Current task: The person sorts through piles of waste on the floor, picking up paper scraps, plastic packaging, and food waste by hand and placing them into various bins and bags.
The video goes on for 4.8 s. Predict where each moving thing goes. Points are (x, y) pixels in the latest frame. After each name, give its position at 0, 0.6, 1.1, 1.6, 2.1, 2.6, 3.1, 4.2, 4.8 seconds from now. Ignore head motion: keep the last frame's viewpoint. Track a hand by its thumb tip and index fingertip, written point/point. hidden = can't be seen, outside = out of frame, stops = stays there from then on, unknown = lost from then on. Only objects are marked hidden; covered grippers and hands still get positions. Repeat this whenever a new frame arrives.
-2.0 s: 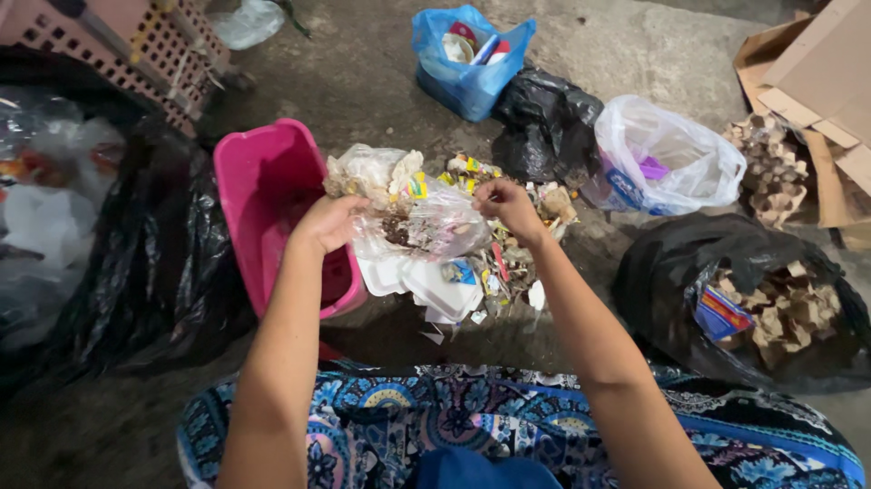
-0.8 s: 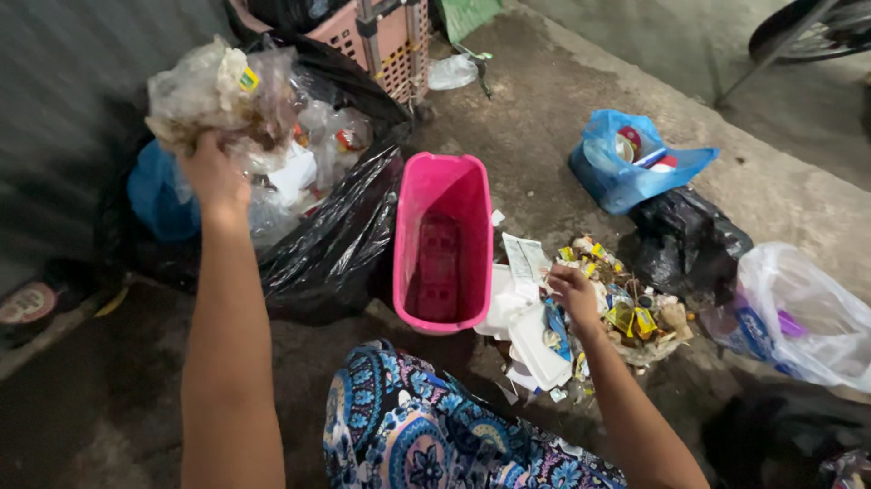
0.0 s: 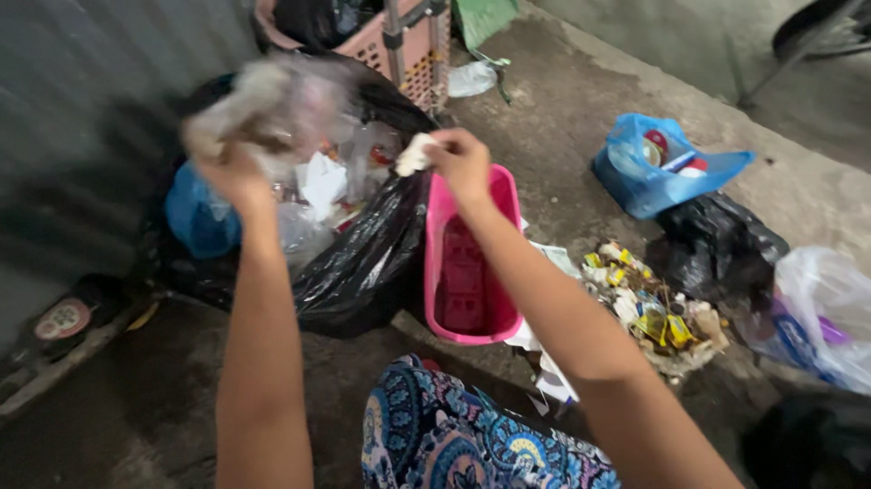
bundle of clear plastic bags: (272, 109) hidden hidden hidden hidden hidden hidden (321, 158) (321, 158)
white printed food packet: (555, 261) (555, 261) (555, 261) (619, 266) (602, 255) (600, 304) (580, 254) (422, 137) (326, 165)
blue snack wrapper: (576, 337) (576, 337) (576, 337) (576, 337) (588, 325) (604, 270) (580, 222) (359, 119) (295, 177)
left hand: (240, 130)/(220, 113) (400, 227)/(410, 158) (538, 304)/(538, 289) (584, 267)/(588, 257) (576, 267)/(591, 257) (608, 269)/(595, 255) (570, 223)/(560, 211) (347, 126)/(347, 130) (416, 190)/(396, 160)
right hand: (429, 147)/(432, 140) outside outside (584, 371)/(590, 337) (591, 339)/(593, 336) (624, 272)/(623, 268) (549, 331)/(543, 322) (528, 223)/(521, 208) (530, 264)/(526, 253)

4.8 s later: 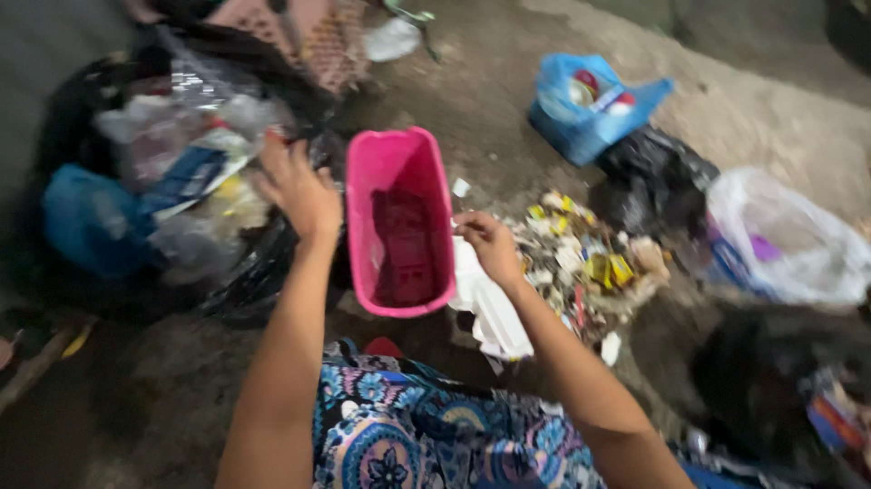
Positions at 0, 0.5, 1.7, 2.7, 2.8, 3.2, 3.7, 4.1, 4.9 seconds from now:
dirty crumpled plastic wad: hidden (559, 280) (541, 264) (538, 259) (543, 260) (545, 264) (592, 264) (538, 242) (518, 241)
soiled brown paper piece: (648, 258) (648, 258) (614, 259) hidden hidden hidden hidden hidden (609, 250)
left hand: (328, 170)/(298, 142) (522, 294)/(527, 268) (518, 275)/(520, 270) (538, 261)/(539, 254) (541, 263)/(543, 256) (543, 260)/(554, 257) (594, 253)/(606, 223) (533, 227)/(532, 216) (502, 215)/(512, 214)
right hand: (463, 228)/(458, 218) (599, 298)/(603, 294) (614, 283)/(636, 274) (604, 256)/(618, 246) (591, 271)/(617, 249) (631, 242)/(637, 233) (608, 226)/(613, 232) (616, 251)/(616, 244) (600, 280)/(604, 267)

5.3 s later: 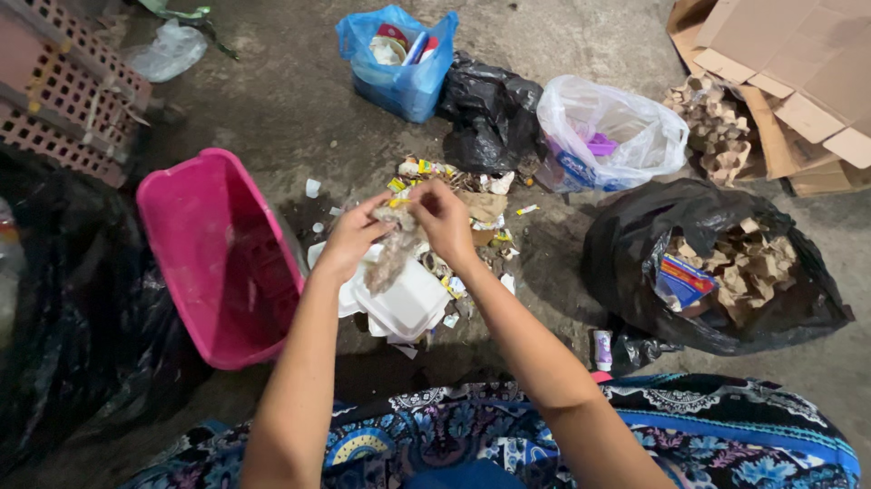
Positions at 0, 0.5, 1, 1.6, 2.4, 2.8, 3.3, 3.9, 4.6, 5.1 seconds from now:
plain white foam container: (406, 299) (406, 299) (406, 299) (406, 299) (403, 286) (311, 203) (212, 261) (212, 261) hidden hidden
white foam compartment container: (335, 278) (335, 278) (335, 278) (335, 278) (335, 278) (357, 296) (356, 248) (332, 186) (224, 274) (263, 277)
dirty crumpled plastic wad: (393, 244) (190, 183) outside hidden hidden hidden hidden hidden hidden hidden
white paper cup: hidden hidden hidden hidden hidden hidden (410, 297) (406, 295) (272, 230) (264, 250)
left hand: (391, 225)/(393, 199) (160, 151)/(147, 121) outside (402, 255)/(403, 231) (390, 323)/(378, 318) (351, 292)/(346, 291) (363, 275)/(354, 274) (350, 241)/(343, 232) (218, 288)/(187, 280) (394, 241)/(379, 213)
right hand: (412, 207)/(414, 200) (254, 184)/(270, 165) (204, 263)/(204, 238) (398, 342)/(395, 291) (421, 286)/(417, 259) (372, 228)/(381, 202) (415, 298)/(421, 268) (408, 318)/(431, 288) (288, 253)/(308, 237) (462, 241)/(471, 219)

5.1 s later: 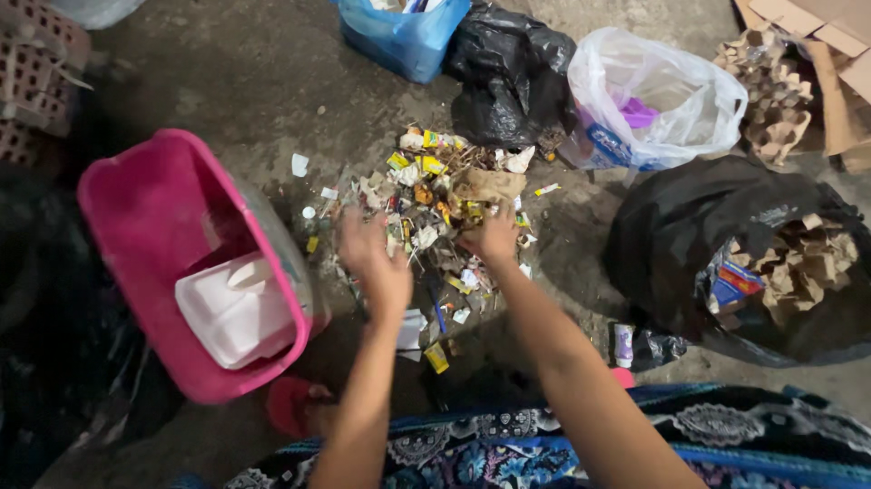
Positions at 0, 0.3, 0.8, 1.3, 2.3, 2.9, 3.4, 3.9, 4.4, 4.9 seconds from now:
soiled brown paper piece: (487, 186) (497, 188) (679, 173) (695, 163) (746, 271) (719, 271) (719, 271) hidden hidden hidden
small white and purple bottle: (623, 344) (623, 344) (623, 344) (623, 344) (623, 344) (623, 344) (599, 317) (653, 101) (633, 86) (633, 86)
left hand: (397, 250)/(380, 219) (422, 266)/(399, 238) (417, 196)/(412, 170) (422, 172)/(416, 161) (732, 268)/(729, 246) (674, 195)/(682, 138) (504, 278)/(491, 244) (493, 274)/(487, 250) (463, 238)/(467, 224) (477, 229)/(485, 213)
right hand: (470, 234)/(481, 209) (488, 218)/(488, 190) (719, 202)/(706, 182) (723, 205)/(704, 183) (781, 291)/(774, 271) (692, 328)/(684, 320) (600, 328)/(599, 326) (636, 130)/(640, 135) (500, 222)/(504, 209) (532, 202)/(542, 200)

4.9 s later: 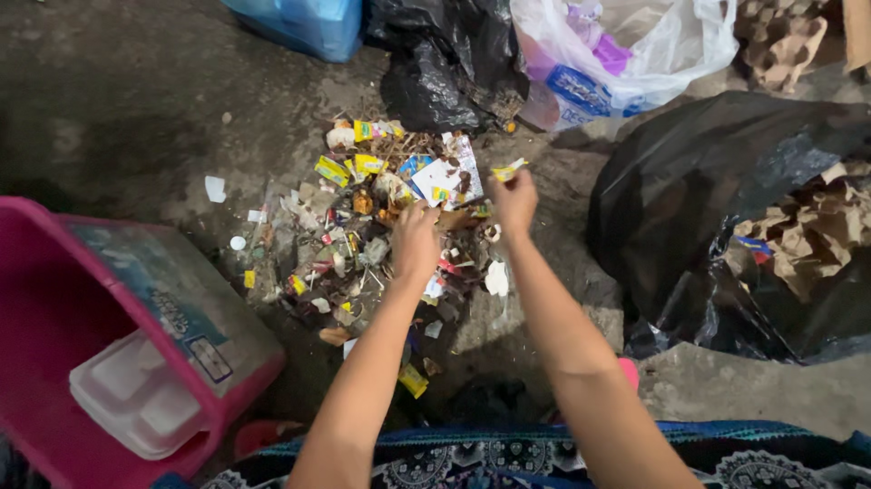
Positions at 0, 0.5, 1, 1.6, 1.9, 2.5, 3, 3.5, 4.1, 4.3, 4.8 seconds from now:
bunch of yellow sachets: (442, 198) (458, 208) (445, 178) outside outside hidden hidden hidden hidden hidden hidden
white paper card: (435, 181) (435, 181) (435, 181) (435, 181) (435, 181) (435, 181) (435, 181) (426, 189) (506, 210) (558, 190) (739, 277)
small blue sachet: (414, 166) (414, 166) (414, 166) (414, 166) (414, 166) (414, 166) (414, 166) (429, 174) (477, 241) (491, 235) (420, 198)
left hand: (430, 227)/(436, 208) (433, 204)/(435, 202) (440, 194)/(438, 191) outside outside (33, 402)/outside (375, 263)/(368, 227) (387, 230)/(378, 190) (478, 225)/(474, 192) (478, 228)/(474, 212) (403, 193)/(395, 184)
right hand: (491, 182)/(502, 177) (484, 216)/(477, 206) (452, 193)/(447, 192) outside outside (128, 334)/(49, 307) (441, 226)/(437, 212) (463, 224)/(445, 185) (542, 200)/(545, 184) (610, 180)/(612, 169) (767, 201)/(805, 167)

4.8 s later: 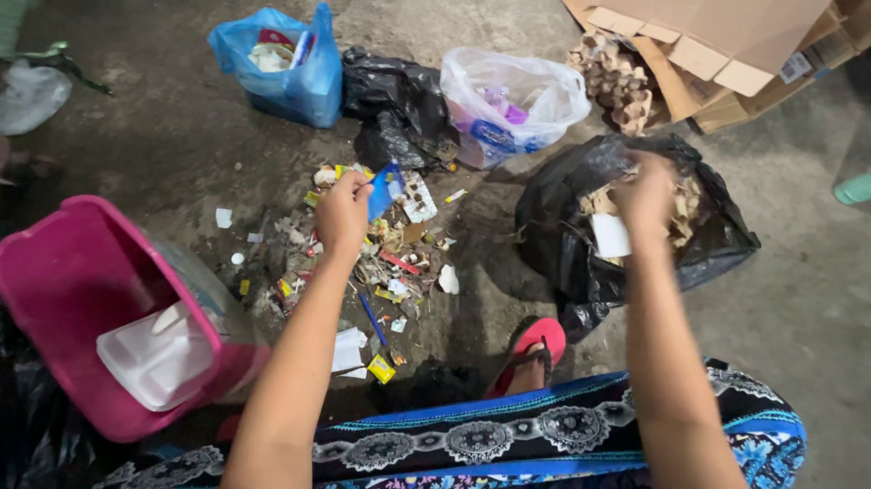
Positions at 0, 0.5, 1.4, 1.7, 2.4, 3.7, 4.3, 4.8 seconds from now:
small blue sachet: (384, 190) (295, 228) outside hidden hidden hidden hidden hidden
folded white paper: (348, 349) (348, 349) (348, 349) (348, 349) (340, 358) (612, 185) stops
white tissue scrap: (448, 278) (448, 278) (448, 278) (448, 278) (448, 278) (450, 235) hidden hidden
left hand: (371, 186)/(366, 181) (276, 223)/(270, 213) outside unknown
right hand: (614, 180)/(627, 155) (491, 229)/(491, 225) (386, 287)/(384, 280) (372, 262)/(376, 257) (377, 237)/(370, 230) (493, 218)/(485, 203) (496, 216)/(489, 204) (553, 162)/(554, 143)

